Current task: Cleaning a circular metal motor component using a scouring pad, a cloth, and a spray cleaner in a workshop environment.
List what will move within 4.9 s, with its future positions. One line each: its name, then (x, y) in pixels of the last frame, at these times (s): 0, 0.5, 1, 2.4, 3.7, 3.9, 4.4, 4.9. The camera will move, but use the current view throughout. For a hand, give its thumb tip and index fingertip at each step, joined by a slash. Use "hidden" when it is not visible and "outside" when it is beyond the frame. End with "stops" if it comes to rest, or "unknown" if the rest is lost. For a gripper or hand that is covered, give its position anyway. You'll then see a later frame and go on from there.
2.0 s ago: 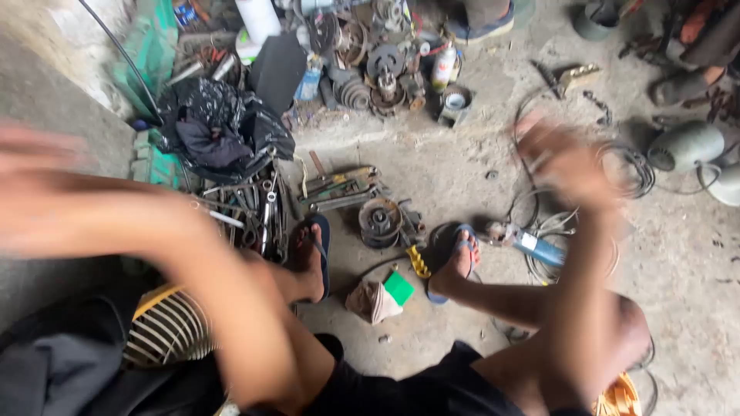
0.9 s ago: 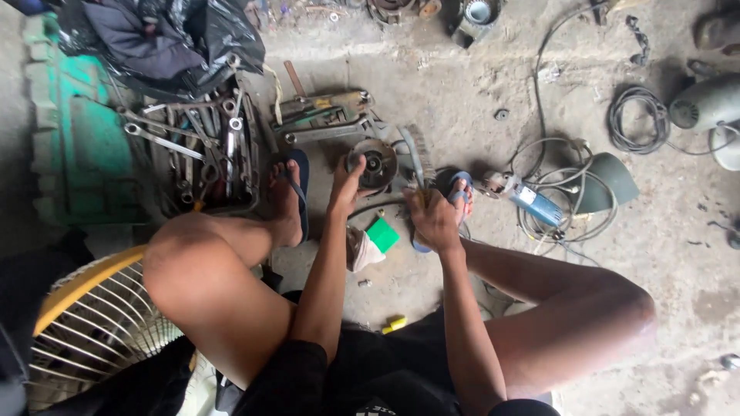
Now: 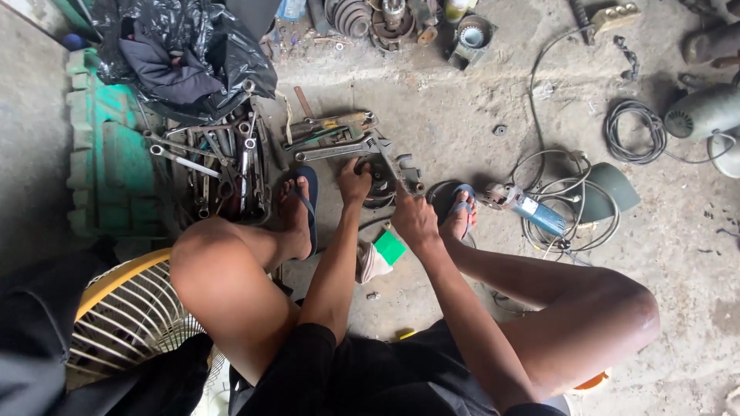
wire brush with yellow handle: (394, 177) (395, 181) (394, 186) (391, 172) (394, 177) (401, 194) (398, 180) (397, 173)
right hand: (400, 201)/(398, 184) (405, 211)/(401, 193) (405, 218)/(401, 193) (397, 203)/(397, 178) (404, 212)/(401, 183) (406, 221)/(404, 198) (404, 215)/(403, 186) (406, 203)/(403, 176)

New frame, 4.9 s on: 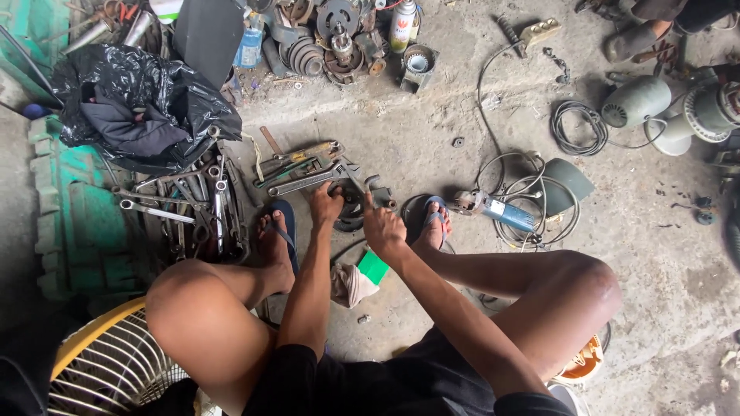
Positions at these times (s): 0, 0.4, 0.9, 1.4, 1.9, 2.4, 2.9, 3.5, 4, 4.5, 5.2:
wire brush with yellow handle: (362, 191) (363, 195) (362, 196) (364, 204) (367, 210) (370, 208) (364, 196) (367, 202) stops
right hand: (377, 218)/(370, 194) (376, 225)/(370, 200) (372, 225)/(369, 199) (370, 247)/(373, 212) (379, 240)/(373, 212) (381, 234)/(376, 212) (374, 227)/(371, 201) (384, 235)/(372, 205) (384, 240)/(374, 214) (377, 235)/(372, 214) (377, 236)/(373, 209)

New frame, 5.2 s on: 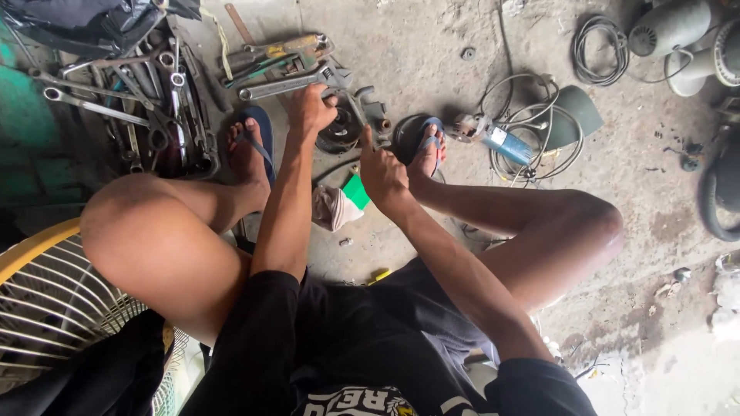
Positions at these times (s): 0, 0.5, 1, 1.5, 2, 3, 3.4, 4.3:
wire brush with yellow handle: (363, 124) (365, 129) (363, 130) (364, 128) (426, 117) (409, 131) (404, 124) (407, 140)
off-white cloth rag: (334, 207) (334, 207) (334, 207) (334, 207) (334, 207) (334, 207) (331, 202) (334, 104)
left hand: (334, 100)/(327, 96) (332, 97)/(326, 95) (332, 101)/(327, 96) (334, 104)/(330, 100) (322, 102)/(318, 95) (364, 137)/(355, 125) (356, 191)/(323, 178) (359, 145)/(354, 100)
right hand: (372, 160)/(370, 127) (374, 171)/(372, 138) (375, 172)/(371, 141) (372, 165)/(370, 133) (428, 140)/(429, 113) (418, 143)/(414, 124) (408, 140)/(409, 119) (411, 146)/(411, 132)

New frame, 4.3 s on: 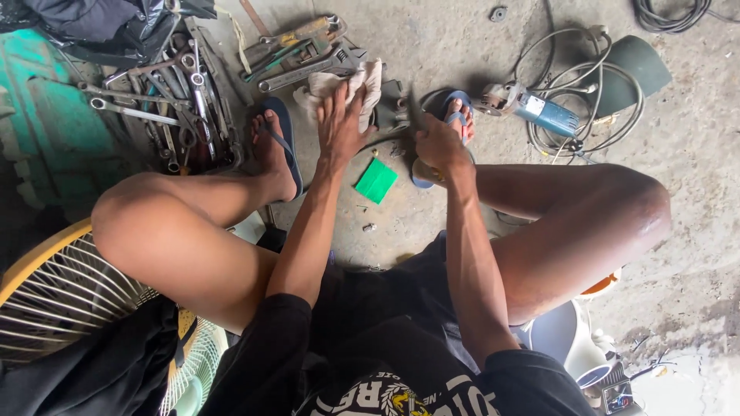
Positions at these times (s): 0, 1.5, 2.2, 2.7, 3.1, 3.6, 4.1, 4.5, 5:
wire brush with yellow handle: (421, 125) (443, 111) (442, 112) (437, 107) (425, 103) (423, 102) (413, 99) (404, 104) (398, 104)
off-white cloth rag: (340, 94) (346, 100) (345, 100) (293, 109) (327, 164) (319, 167) stops
left hand: (373, 133)/(362, 87) (365, 132)/(366, 92) (363, 124)/(365, 115) (293, 86)/(285, 95) (337, 136)/(309, 145) (367, 95)/(349, 66) (333, 87)/(329, 79) (326, 96)/(327, 77) (342, 111)/(337, 111)
right hand: (424, 131)/(426, 116) (447, 123)/(451, 105) (449, 124)/(451, 111) (444, 123)/(445, 106) (433, 121)/(430, 97) (428, 123)/(435, 83) (421, 123)/(420, 94) (414, 126)/(409, 103) (408, 125)/(403, 101)

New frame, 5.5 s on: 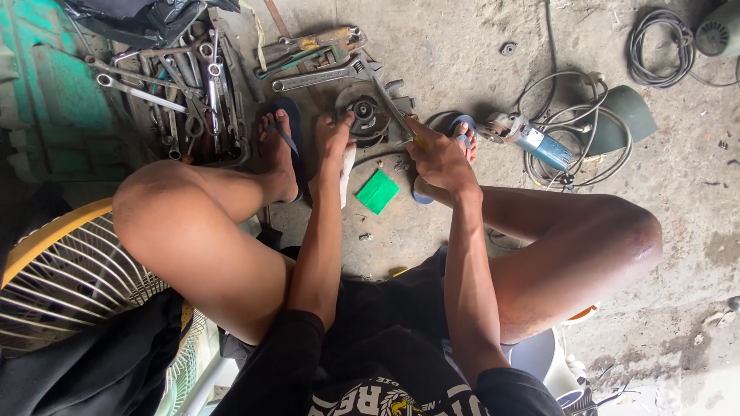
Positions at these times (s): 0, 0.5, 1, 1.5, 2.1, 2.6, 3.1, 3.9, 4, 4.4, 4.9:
round metal motor end cover: (362, 109) (362, 109) (369, 114) (366, 108) (366, 101) (370, 108) (368, 112) (362, 107) (361, 112) (359, 111) (352, 82)
wire brush with yellow handle: (400, 118) (392, 116) (364, 118) (361, 126) (364, 110) (368, 115) (373, 131) (368, 110) (373, 127) (400, 120) (461, 126)
left hand: (349, 113)/(333, 116) (346, 107)/(336, 113) (351, 107)/(345, 100) (351, 105)/(344, 100) (354, 101)/(346, 102) (354, 105)/(344, 102) (354, 108)/(346, 106) (349, 106)/(339, 105) (348, 108)/(336, 105) (343, 111)/(334, 111) (333, 81)/(337, 87)
right hand: (415, 145)/(407, 122) (412, 147)/(400, 125) (385, 152)/(381, 126) (393, 173)/(394, 134) (393, 147)/(392, 111) (394, 155)/(388, 120) (394, 169)/(393, 139) (388, 156)/(382, 117) (387, 163)/(385, 132) (403, 143)/(404, 116) (439, 140)/(443, 122)

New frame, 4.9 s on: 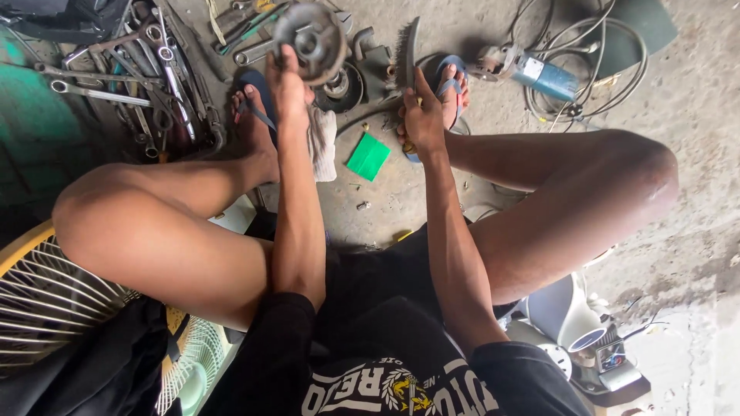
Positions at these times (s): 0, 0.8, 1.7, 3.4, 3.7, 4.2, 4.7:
round metal motor end cover: (309, 43) (284, 98) (285, 74) (232, 50) (245, 103) (236, 80) (244, 74)
wire brush with yellow handle: (409, 72) (389, 104) (395, 103) (291, 226) stops
off-white cloth rag: (323, 144) (323, 144) (323, 144) (373, 106) (233, 19) (358, 125) (340, 89)
left hand: (284, 46)/(292, 51) (270, 97)/(265, 112) (283, 79)/(273, 71) outside/(182, 21) (180, 42)/(207, 60) (177, 29)/(197, 26) (183, 24)/(191, 10)
right hand: (412, 92)/(415, 70) (396, 129)/(397, 112) (398, 144)/(398, 137) (376, 87)/(364, 82) (303, 70)/(268, 66) (354, 87)/(306, 79) (328, 144)/(302, 110)

